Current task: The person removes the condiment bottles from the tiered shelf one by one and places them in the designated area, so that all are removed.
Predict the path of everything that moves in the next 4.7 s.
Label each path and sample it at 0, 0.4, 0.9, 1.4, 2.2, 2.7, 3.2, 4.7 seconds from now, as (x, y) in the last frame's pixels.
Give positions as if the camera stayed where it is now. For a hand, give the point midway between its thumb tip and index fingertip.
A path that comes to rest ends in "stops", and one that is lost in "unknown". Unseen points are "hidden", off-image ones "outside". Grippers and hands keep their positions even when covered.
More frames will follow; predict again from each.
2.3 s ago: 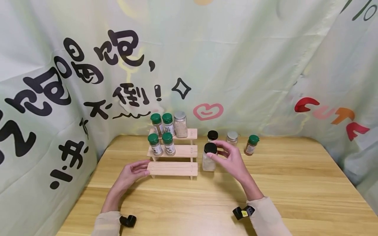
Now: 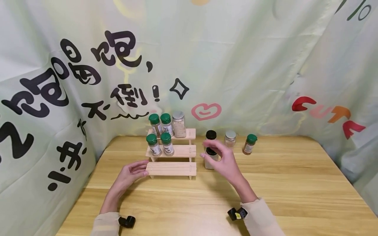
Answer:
green-capped labeled spice bottle: (167, 144) (167, 144) (167, 144) (167, 145) (169, 145) (176, 149) (189, 150) (233, 156)
right hand: (206, 150) (190, 148) (177, 140) (168, 138) (169, 139) (176, 141) (189, 143) (237, 150)

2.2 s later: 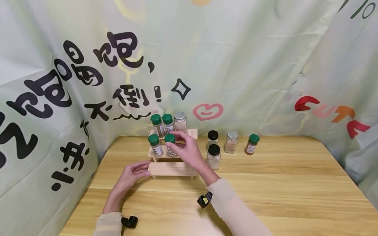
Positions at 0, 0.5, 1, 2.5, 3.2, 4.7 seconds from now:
green-capped labeled spice bottle: (171, 146) (178, 149) (191, 150) (236, 156) (235, 160) (235, 160)
right hand: (171, 139) (178, 142) (191, 143) (240, 151) (239, 154) (235, 152)

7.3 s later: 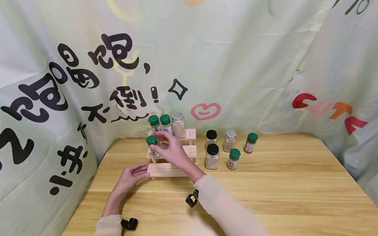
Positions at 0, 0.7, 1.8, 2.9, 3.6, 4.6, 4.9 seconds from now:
green-capped labeled spice bottle: (154, 146) (154, 146) (167, 151) (188, 157) (200, 158) (228, 152) (236, 150)
right hand: (154, 140) (152, 140) (165, 144) (188, 151) (202, 152) (233, 145) (241, 143)

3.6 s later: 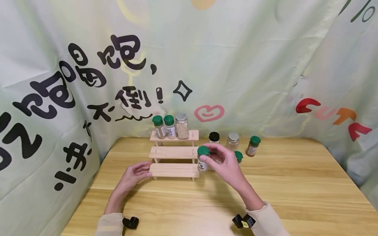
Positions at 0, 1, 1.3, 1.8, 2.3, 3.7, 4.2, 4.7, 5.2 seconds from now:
green-capped labeled spice bottle: (203, 159) (231, 153) (239, 151) (253, 149) (255, 153) (257, 162) stops
right hand: (205, 153) (236, 147) (244, 145) (260, 143) (262, 146) (262, 157) (263, 158) (265, 156) (264, 153)

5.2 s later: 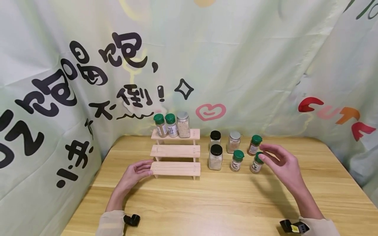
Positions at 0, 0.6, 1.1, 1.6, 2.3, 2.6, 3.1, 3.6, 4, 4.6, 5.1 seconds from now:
silver-lidded square glass spice jar: (184, 125) (184, 125) (184, 125) (184, 125) (184, 125) (184, 125) (184, 125) (183, 125) (184, 127) (188, 133) (193, 141)
right hand: (265, 152) (245, 144) (227, 137) (212, 130) (196, 119) (191, 116) (185, 115) (184, 116) (184, 118) (189, 124) (193, 132)

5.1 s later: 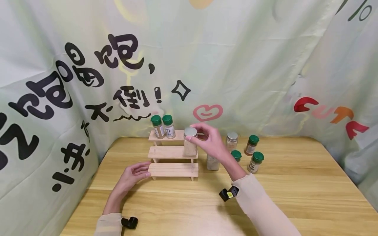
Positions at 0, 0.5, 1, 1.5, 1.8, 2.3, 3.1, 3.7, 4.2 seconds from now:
silver-lidded square glass spice jar: (190, 142) (195, 151) (200, 159) (207, 165) (211, 169) (215, 173) stops
right hand: (191, 133) (196, 143) (202, 152) (209, 160) (213, 163) (217, 169) (216, 170) (216, 172) (215, 158)

